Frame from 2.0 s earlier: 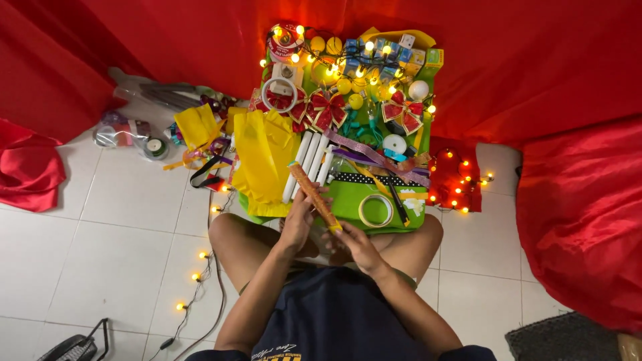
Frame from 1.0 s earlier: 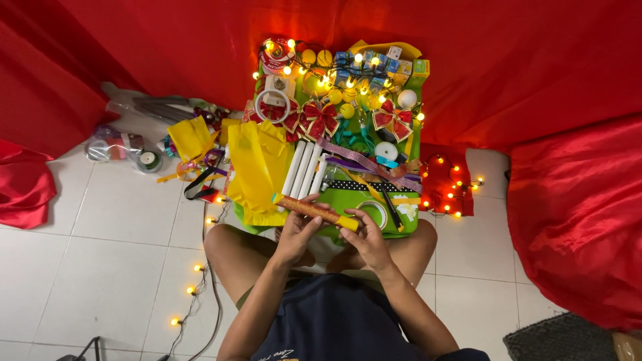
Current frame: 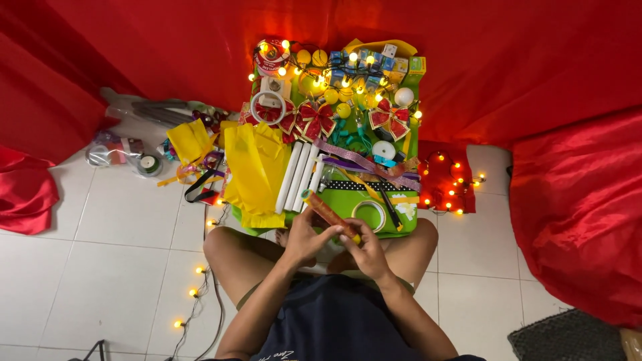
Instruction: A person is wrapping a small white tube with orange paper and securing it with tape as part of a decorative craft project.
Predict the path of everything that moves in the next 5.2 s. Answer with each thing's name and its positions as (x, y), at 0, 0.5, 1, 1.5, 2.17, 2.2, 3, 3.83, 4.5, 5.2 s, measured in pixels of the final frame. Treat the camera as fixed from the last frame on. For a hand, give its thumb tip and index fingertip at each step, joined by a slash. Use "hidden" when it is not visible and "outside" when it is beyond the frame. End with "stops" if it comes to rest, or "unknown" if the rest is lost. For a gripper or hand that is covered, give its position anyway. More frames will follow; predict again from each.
orange-wrapped tube with yellow ends: (332, 217) (326, 220) (326, 221) (324, 215) (311, 216) (311, 216) (312, 219) (327, 237) (306, 231) (304, 222)
left hand: (345, 231)/(329, 217) (304, 205)/(303, 196) (299, 204)/(298, 202) (316, 217)/(317, 200) (304, 221)/(306, 203) (305, 221)/(306, 204) (309, 226)/(306, 204) (326, 249)/(323, 229) (303, 240)/(301, 222) (297, 225)/(293, 212)
right hand: (341, 239)/(342, 222) (339, 242)/(339, 224) (341, 240)/(339, 223) (340, 238)/(339, 216) (340, 233)/(339, 216) (340, 233)/(340, 217) (347, 234)/(348, 216) (356, 239)/(349, 226) (337, 236)/(329, 228) (330, 251)/(337, 221)

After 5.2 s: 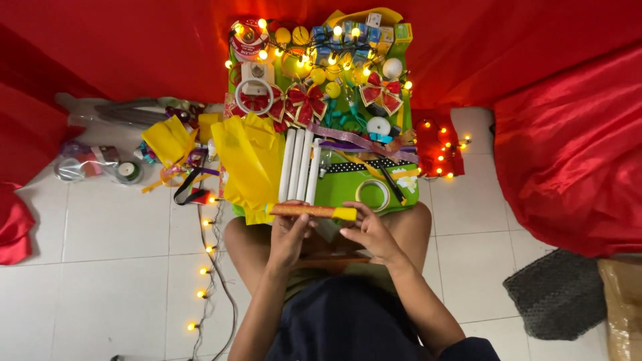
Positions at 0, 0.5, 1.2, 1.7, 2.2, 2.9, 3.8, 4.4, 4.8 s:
orange-wrapped tube with yellow ends: (312, 211) (332, 210) (350, 188) (339, 184) stops
short orange glitter ribbon strip: (404, 140) (404, 140) (404, 140) (404, 140) (404, 140) (402, 136) (373, 203) (361, 225) (361, 234)
left hand: (305, 215)/(298, 203) (333, 209)/(313, 192) (333, 206)/(327, 194) (326, 221)/(325, 215) (331, 219)/(330, 214) (326, 220)/(325, 213) (354, 231)/(346, 198) (360, 231)/(348, 209) (361, 242)/(350, 218)
right hand: (341, 235)/(343, 204) (349, 230)/(351, 201) (348, 191)/(359, 168) (335, 185)/(345, 170) (391, 169)/(395, 162) (411, 132)/(414, 129) (393, 197)/(392, 204) (372, 221)/(370, 197) (363, 243)/(358, 237)

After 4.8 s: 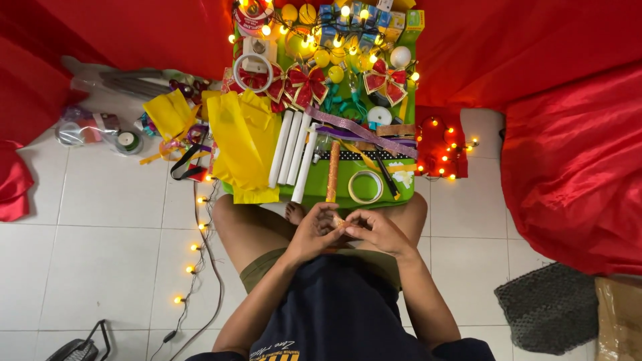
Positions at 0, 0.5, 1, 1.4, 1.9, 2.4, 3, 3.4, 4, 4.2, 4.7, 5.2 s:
orange-wrapped tube with yellow ends: (333, 174) (333, 174) (335, 169) (325, 172) (303, 190) (306, 206) (309, 205) (315, 201) stops
short orange glitter ribbon strip: (342, 224) (372, 200) (370, 202) (372, 202) (363, 205) (363, 208) (359, 211) (356, 210) (345, 219) stops
left hand: (344, 232)/(337, 207) (326, 196)/(321, 182) (336, 184)/(324, 169) (325, 187)/(328, 171) (313, 200)/(308, 184) (319, 223)/(314, 201) (325, 212)/(317, 198) (324, 211)/(318, 186) (328, 212)/(320, 196) stops
right hand: (346, 234)/(343, 227) (376, 204)/(374, 201) (376, 208)/(371, 202) (374, 206)/(372, 199) (362, 210)/(361, 204) (365, 212)/(364, 205) (360, 212)/(358, 203) (357, 212)/(353, 205) (353, 220)/(344, 215) (351, 222)/(343, 216) (351, 224)/(341, 216) (347, 228)/(340, 218)

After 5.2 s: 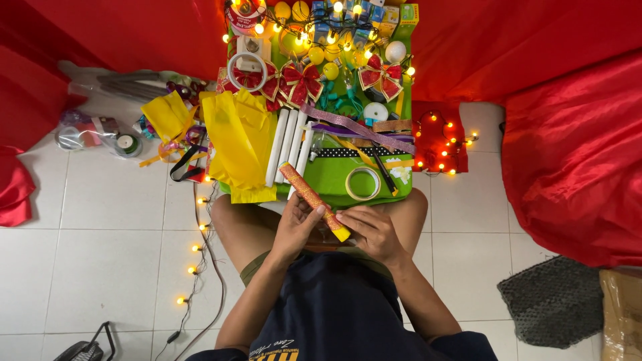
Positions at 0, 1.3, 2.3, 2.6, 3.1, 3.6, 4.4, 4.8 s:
right hand: (344, 226)/(337, 216) (342, 226)/(332, 219) (339, 222)/(332, 215) (340, 220)/(335, 213) (343, 218)/(340, 212) (350, 220)/(346, 196) (332, 221)/(329, 215) (332, 218)/(329, 217)

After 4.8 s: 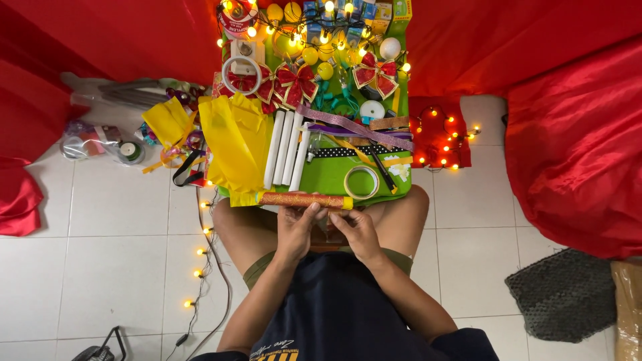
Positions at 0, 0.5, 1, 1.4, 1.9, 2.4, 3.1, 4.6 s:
orange-wrapped tube with yellow ends: (306, 201) (307, 202) (305, 202) (307, 202) (309, 202) (306, 199) (311, 203) (313, 212)
left hand: (317, 205)/(304, 197) (321, 207)/(310, 194) (318, 206)/(305, 194) (321, 207)/(309, 195) (321, 208)/(310, 194) (318, 204)/(305, 194) (326, 211)/(315, 197) (324, 225)/(320, 206)
right hand: (331, 217)/(328, 217) (338, 212)/(335, 217) (346, 220)/(337, 210) (343, 218)/(354, 195) (340, 222)/(338, 222) (332, 230)/(333, 231) (344, 221)/(345, 222) (343, 217)/(335, 210)

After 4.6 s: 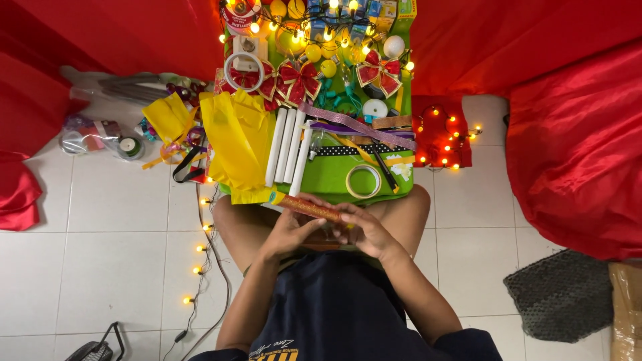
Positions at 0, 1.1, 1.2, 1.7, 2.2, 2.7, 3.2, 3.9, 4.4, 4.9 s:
orange-wrapped tube with yellow ends: (315, 210) (331, 156) stops
left hand: (325, 223)/(322, 204) (318, 211)/(317, 204) (318, 212)/(318, 206) (320, 214)/(319, 207) (320, 211)/(324, 185) (319, 212)/(320, 189) (331, 215)/(334, 204) (304, 198)/(305, 190) (300, 155)/(301, 144) (298, 112)/(295, 97)
right hand: (344, 216)/(336, 208) (334, 180)/(342, 170) (333, 181)/(342, 168) (325, 189)/(340, 173) (342, 203)/(335, 189) (343, 204)/(339, 186) (359, 196)/(361, 193) (364, 198)/(359, 188) (365, 196)/(363, 191) (370, 190)/(368, 183)

